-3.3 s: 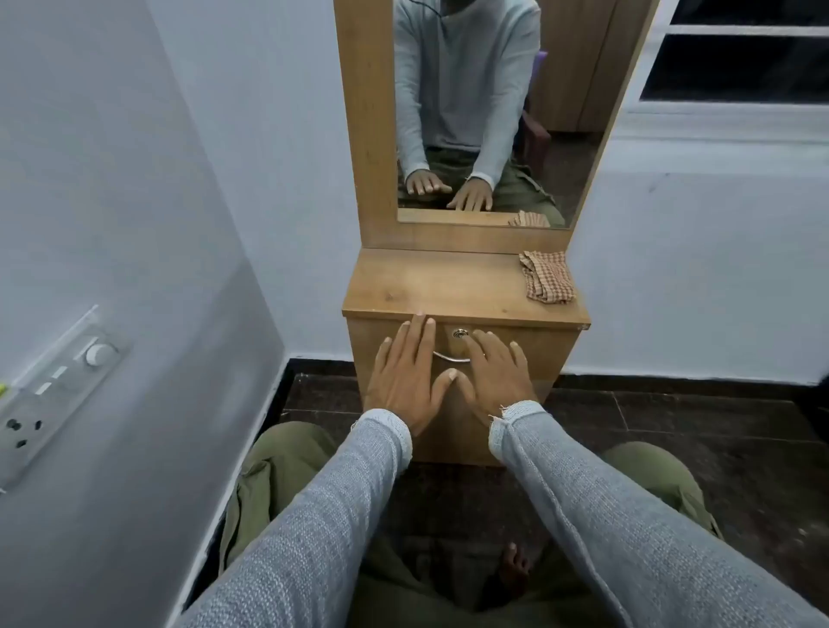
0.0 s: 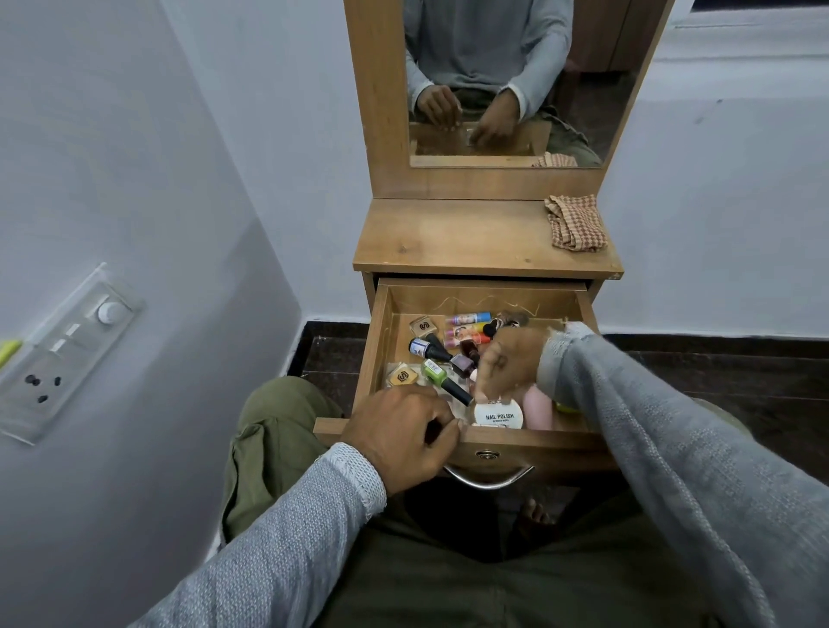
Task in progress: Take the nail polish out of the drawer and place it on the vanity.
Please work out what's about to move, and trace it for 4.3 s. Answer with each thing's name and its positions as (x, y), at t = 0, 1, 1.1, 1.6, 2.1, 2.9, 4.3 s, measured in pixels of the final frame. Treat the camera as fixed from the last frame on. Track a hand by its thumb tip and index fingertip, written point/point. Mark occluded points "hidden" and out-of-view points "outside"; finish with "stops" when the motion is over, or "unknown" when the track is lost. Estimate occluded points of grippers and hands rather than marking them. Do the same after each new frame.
green nail polish with black cap: (443, 379) (458, 360) (462, 350) (473, 239) (457, 223) (444, 211) (429, 188)
yellow nail polish with black cap: (404, 377) (421, 392) (419, 390) (423, 354) (406, 227) (412, 216) (415, 187)
left hand: (463, 418)/(452, 427) (416, 373)/(431, 356) (413, 382)/(431, 360) (423, 355)/(436, 337) (411, 226)/(406, 222) (422, 236)/(403, 208) (413, 216)/(406, 213)
right hand: (484, 390)/(488, 392) (456, 353)/(488, 365) (460, 341)/(492, 356) (470, 229)/(497, 247) (447, 215)/(467, 220) (437, 245)/(448, 225) (452, 226)/(455, 219)

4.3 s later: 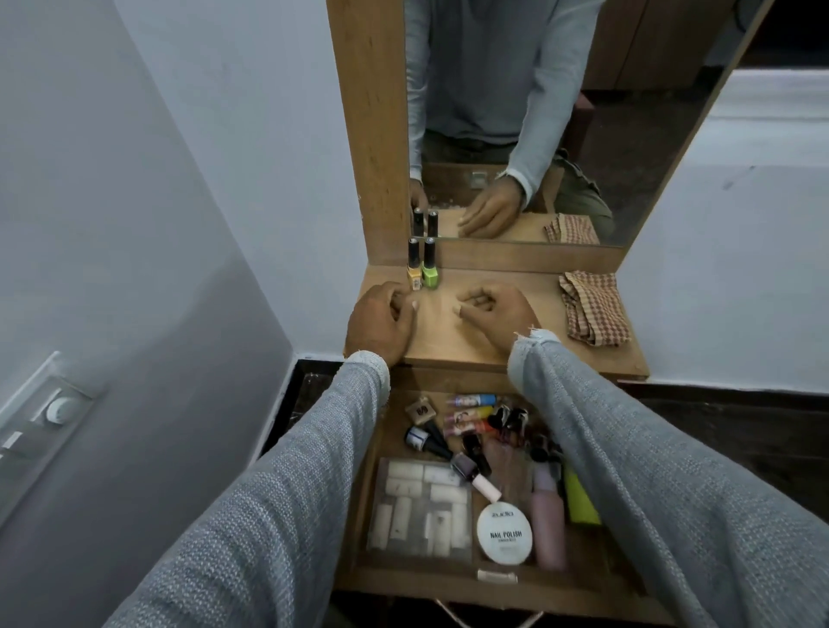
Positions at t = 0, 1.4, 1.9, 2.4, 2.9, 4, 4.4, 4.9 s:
pinkish nail polish with dark cap: hidden (497, 414) (469, 358) (464, 312) (469, 307) (452, 270) stops
clear nail polish with white-labelled cap: hidden (518, 423) (506, 388) (501, 317) (490, 310) (469, 269) stops
left hand: (413, 298)/(405, 291) (501, 414)/(489, 407) (476, 355)/(464, 351) (473, 309)/(461, 309) (470, 322)/(458, 314) (454, 283)/(443, 290) (442, 300)/(441, 304) (463, 385)/(472, 375)
right hand: (456, 310)/(459, 301) (531, 417)/(510, 398) (511, 400)/(514, 378) (494, 329)/(506, 321) (485, 327)/(494, 313) (474, 289)/(471, 288) (491, 330)/(491, 315) (560, 432)/(541, 416)

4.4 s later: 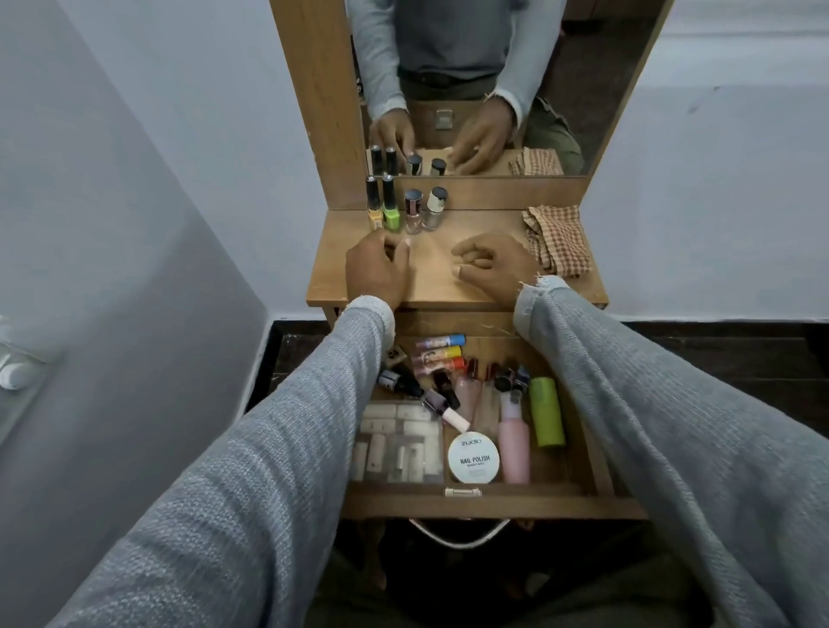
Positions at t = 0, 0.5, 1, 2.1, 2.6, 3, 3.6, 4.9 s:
blue bottle with silver-tipped cap: hidden hidden hidden (447, 352) (432, 281) (430, 241) (434, 241) (438, 200)
beige nail polish with dark cap: (521, 378) (521, 378) (521, 378) (504, 381) (480, 295) (477, 241) (466, 241) (453, 198)
left hand: (403, 240)/(403, 246) (428, 323)/(437, 312) (456, 367)/(466, 353) (462, 367)/(458, 351) (446, 294)/(438, 273) (446, 252)/(432, 233) (436, 263)/(426, 244) (434, 221)/(423, 230)
right hand: (455, 268)/(455, 254) (524, 362)/(506, 349) (527, 388)/(519, 385) (510, 383)/(490, 372) (476, 303)/(477, 280) (469, 244)/(476, 228) (461, 259)/(469, 244) (447, 216)/(462, 215)

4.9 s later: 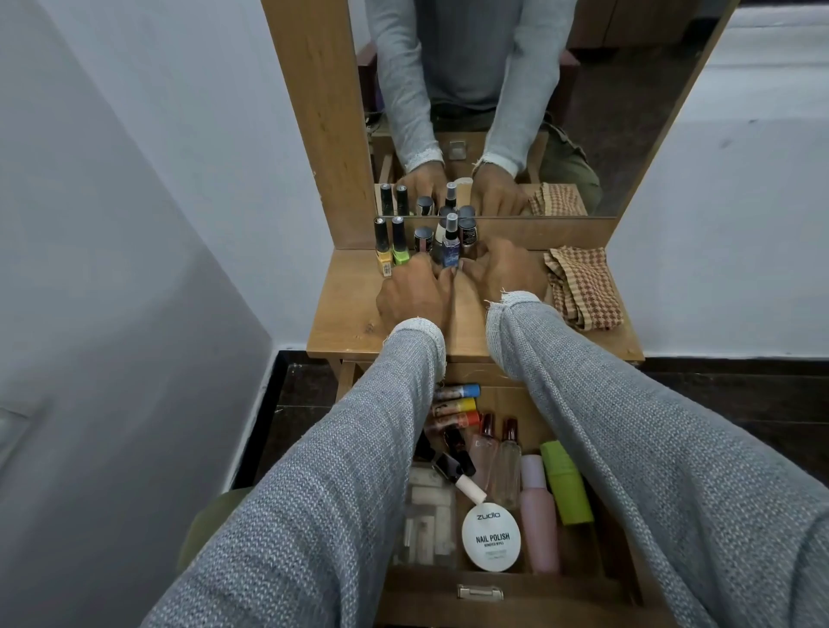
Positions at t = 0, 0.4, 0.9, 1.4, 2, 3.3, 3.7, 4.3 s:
clear perfume bottle with rose-gold cap: (506, 464) (506, 464) (506, 464) (506, 464) (509, 458) (402, 270) (420, 261) (424, 260)
left hand: (447, 264)/(435, 271) (451, 271)/(442, 279) (443, 369)/(453, 363) (454, 424)/(465, 414) (479, 432)/(481, 412) (401, 254)/(395, 246) (421, 245)/(414, 241) (428, 249)/(413, 242)
right hand: (461, 257)/(477, 256) (465, 283)/(483, 260) (512, 401)/(506, 384) (508, 507)/(492, 404) (502, 471)/(497, 397) (477, 499)/(487, 386) (478, 497)/(485, 405) (478, 499)/(486, 408)

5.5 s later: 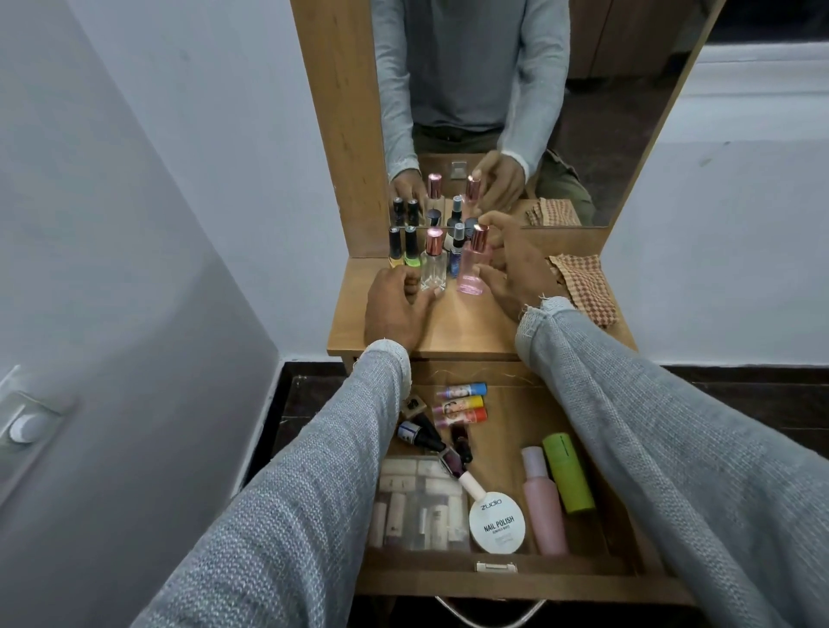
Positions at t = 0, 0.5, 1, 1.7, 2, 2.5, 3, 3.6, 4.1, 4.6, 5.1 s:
lime green cylindrical bottle: (567, 473) (567, 473) (567, 473) (567, 473) (574, 495) (533, 424) (483, 411) (458, 375) (458, 308) (461, 302) (461, 287)
pink bottle with white cap: (543, 502) (543, 502) (543, 502) (543, 502) (543, 502) (543, 502) (543, 502) (544, 486) (542, 307) (527, 293) (517, 268)
left hand: (438, 288)/(420, 276) (436, 284)/(421, 275) (436, 284)/(421, 275) (425, 310)/(410, 296) (427, 328)/(409, 308) (467, 395)/(463, 352) (504, 403)/(474, 377) (476, 360)/(448, 344) (480, 297)/(451, 282) (484, 299)/(450, 271) (466, 310)/(444, 294)
right hand: (475, 271)/(481, 220) (463, 278)/(473, 222) (470, 289)/(486, 234) (542, 439)/(521, 402) (532, 458)/(518, 434) (517, 430)/(516, 358) (501, 418)/(513, 402) (514, 469)/(526, 446) (519, 288)/(547, 272) (508, 297)/(532, 266) (499, 299)/(516, 278)

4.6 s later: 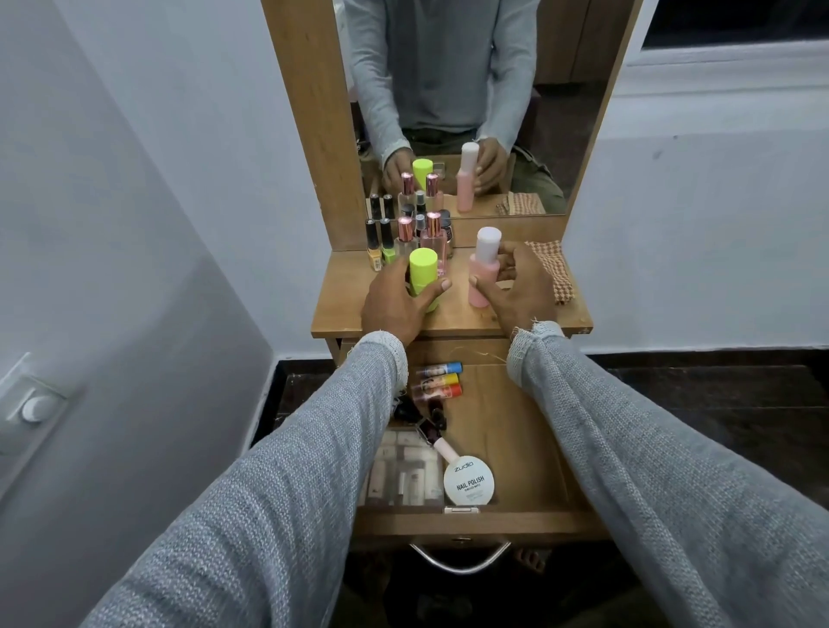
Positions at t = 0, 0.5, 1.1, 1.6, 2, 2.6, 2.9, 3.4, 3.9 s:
lime green cylindrical bottle: (424, 277) (426, 269) (433, 258) (434, 259) (435, 259) (447, 258) (456, 251) (459, 248) (462, 246)
pink bottle with white cap: (483, 268) (477, 249) (461, 231) (460, 225) (459, 221) (457, 213) stops
left hand: (451, 279)/(421, 256) (437, 291)/(417, 278) (445, 281)/(421, 281) (440, 284)/(420, 282) (437, 284)/(422, 285) (433, 289)/(431, 277) stops
right hand: (472, 276)/(493, 248) (467, 281)/(483, 262) (459, 264)/(467, 262) unknown

